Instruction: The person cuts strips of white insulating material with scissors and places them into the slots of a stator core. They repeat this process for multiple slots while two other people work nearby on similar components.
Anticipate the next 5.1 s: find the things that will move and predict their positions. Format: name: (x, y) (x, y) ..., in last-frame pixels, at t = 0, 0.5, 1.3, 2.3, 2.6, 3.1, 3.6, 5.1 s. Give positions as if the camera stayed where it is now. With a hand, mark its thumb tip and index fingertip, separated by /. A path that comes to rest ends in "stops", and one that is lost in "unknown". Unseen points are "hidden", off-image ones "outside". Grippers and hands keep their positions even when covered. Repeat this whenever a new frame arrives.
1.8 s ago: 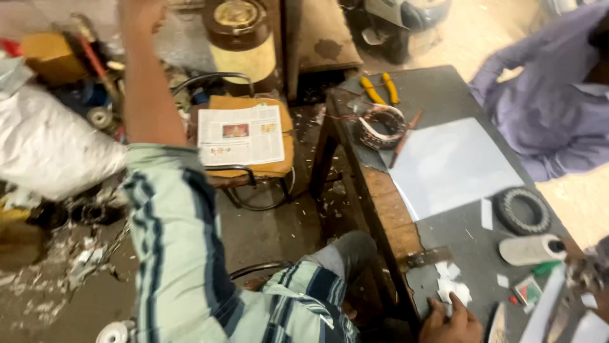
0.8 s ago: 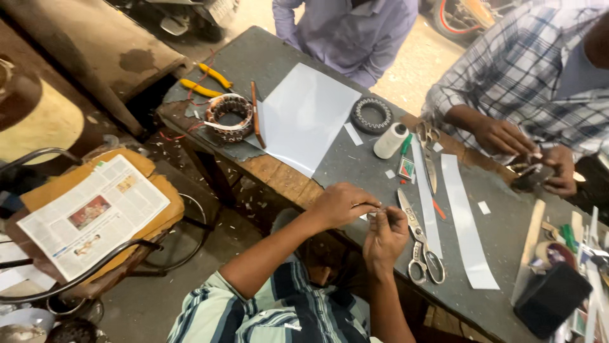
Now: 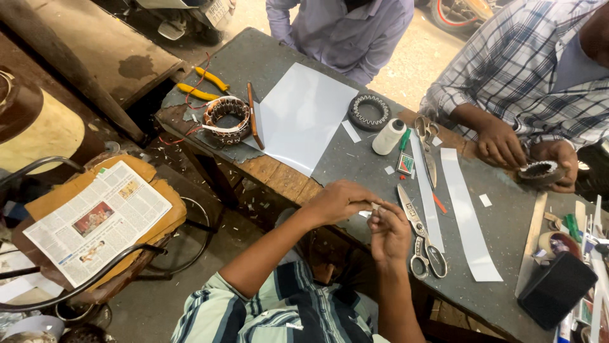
small dark stator core: hidden hidden (323, 203) (323, 205) (341, 206) hidden hidden (321, 211)
small white insulation piece: (375, 207) (361, 214) (322, 216) hidden hidden hidden hidden hidden
small white insulation piece: hidden hidden hidden hidden hidden (361, 200) (356, 202) (326, 212)
left hand: (371, 208)/(376, 201) (360, 204)/(365, 193) (320, 192)/(330, 180) (322, 193)/(333, 183) (344, 201)/(351, 190) (355, 201)/(356, 194) (351, 205)/(355, 195) (334, 199)/(337, 187)
right hand: (383, 211)/(383, 203) (367, 217)/(366, 214) (326, 220)/(328, 214) (328, 216)/(329, 211) (353, 201)/(357, 194) (364, 205)/(364, 202) (365, 205)/(363, 200) (327, 217)/(329, 213)

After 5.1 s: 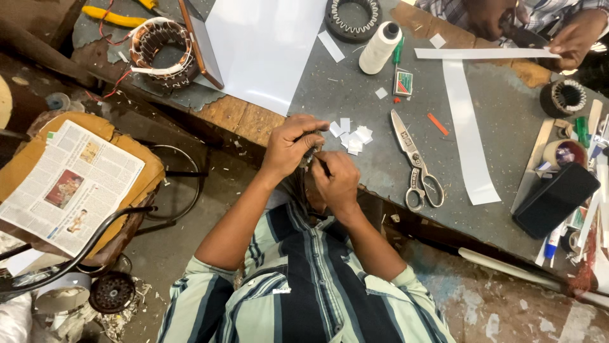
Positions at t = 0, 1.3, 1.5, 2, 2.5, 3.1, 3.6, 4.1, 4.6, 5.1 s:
left hand: (321, 140)/(324, 125) (336, 138)/(337, 129) (335, 141)/(338, 134) (331, 140)/(332, 133) (320, 128)/(325, 116) (319, 129)/(324, 119) (319, 130)/(324, 119) (333, 133)/(335, 120) (334, 133)/(335, 117) (336, 136)/(337, 128)
right hand: (315, 161)/(318, 156) (348, 142)/(349, 135) (350, 144)/(349, 136) (341, 146)/(340, 137) (318, 157)/(319, 151) (317, 155)/(319, 148) (322, 148)/(323, 143) (344, 125)/(353, 122) (343, 141)/(351, 133) (348, 137)/(346, 128)

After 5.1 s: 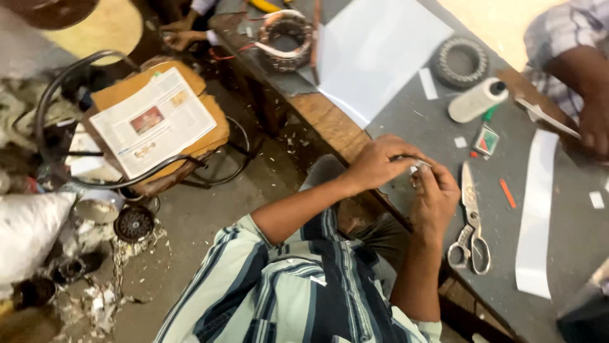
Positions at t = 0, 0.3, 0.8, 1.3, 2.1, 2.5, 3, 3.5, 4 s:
left hand: (415, 162)/(418, 156) (412, 170)/(422, 162) (406, 160)/(413, 151) (399, 152)/(409, 142) (404, 151)/(412, 143) (405, 160)/(427, 161) (411, 164)/(431, 167) (426, 175)/(433, 167) (414, 180)/(417, 174)
right hand: (425, 168)/(425, 159) (428, 170)/(429, 160) (408, 172)/(409, 165) (388, 171)/(394, 167) (375, 176)/(385, 166) (404, 182)/(410, 173) (431, 185)/(435, 182) (437, 183)/(439, 182) (422, 187)/(422, 182)

